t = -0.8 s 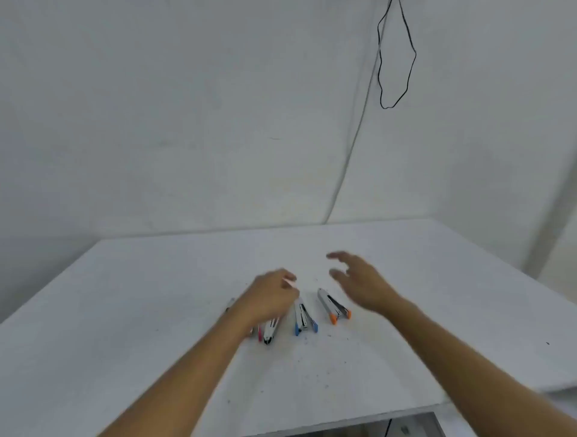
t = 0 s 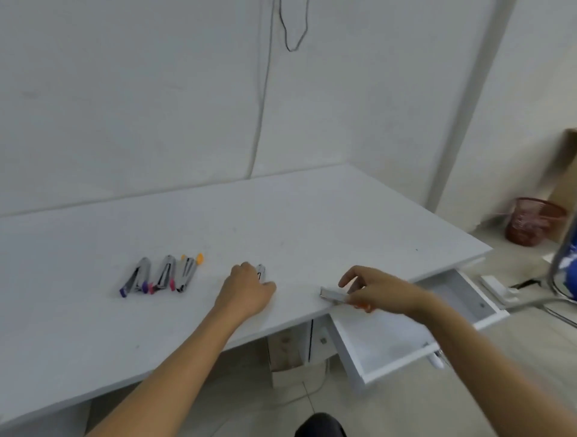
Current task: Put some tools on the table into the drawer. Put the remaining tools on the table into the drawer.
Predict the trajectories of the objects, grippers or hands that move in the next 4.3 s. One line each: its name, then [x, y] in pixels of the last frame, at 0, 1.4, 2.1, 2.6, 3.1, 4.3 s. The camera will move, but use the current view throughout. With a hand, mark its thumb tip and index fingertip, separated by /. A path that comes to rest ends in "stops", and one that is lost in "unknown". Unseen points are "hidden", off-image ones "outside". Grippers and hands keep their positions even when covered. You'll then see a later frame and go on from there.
blue-tipped stapler: [261, 274] [369, 345] stops
orange-tipped stapler: [341, 296] [395, 335] stops
yellow-tipped stapler: [189, 271] [189, 271] [189, 271] [205, 268] [274, 275] [427, 300]
pink-tipped stapler: [165, 274] [165, 274] [165, 274] [171, 284] [223, 285] [409, 310]
left hand: [270, 281]/[256, 284] [354, 309]/[357, 294] [171, 300]/[172, 276] [182, 282]/[176, 284] [226, 294]/[214, 291] [430, 332]/[398, 302]
right hand: [348, 301]/[341, 291] [368, 289]/[349, 285] [182, 303]/[175, 265] [201, 278]/[203, 261] [285, 280]/[284, 282] [451, 307]/[451, 313]

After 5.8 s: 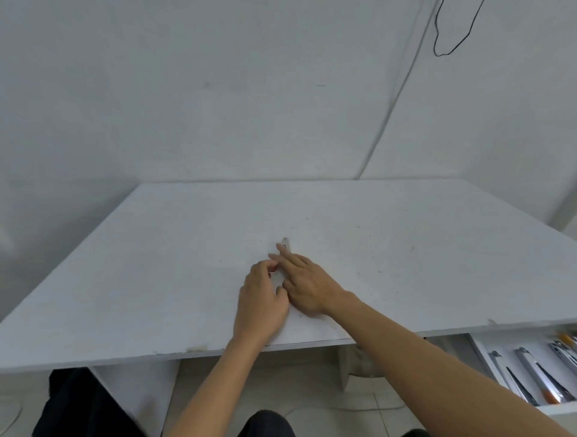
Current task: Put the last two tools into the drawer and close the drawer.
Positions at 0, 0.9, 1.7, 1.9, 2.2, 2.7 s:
purple-tipped stapler: [285, 250] [412, 328] outside outside outside hidden
white desk drawer: [532, 369] [532, 369] [532, 369] [532, 369] [561, 371] [510, 340]
left hand: [282, 284]/[277, 262] [371, 298]/[380, 288] [510, 341]/[515, 301] [543, 343]/[528, 295] [570, 341]/[534, 293] [568, 325]/[536, 293]
right hand: [285, 278]/[272, 251] [423, 342]/[412, 338] outside outside [571, 409]/outside [521, 320]/[529, 312]

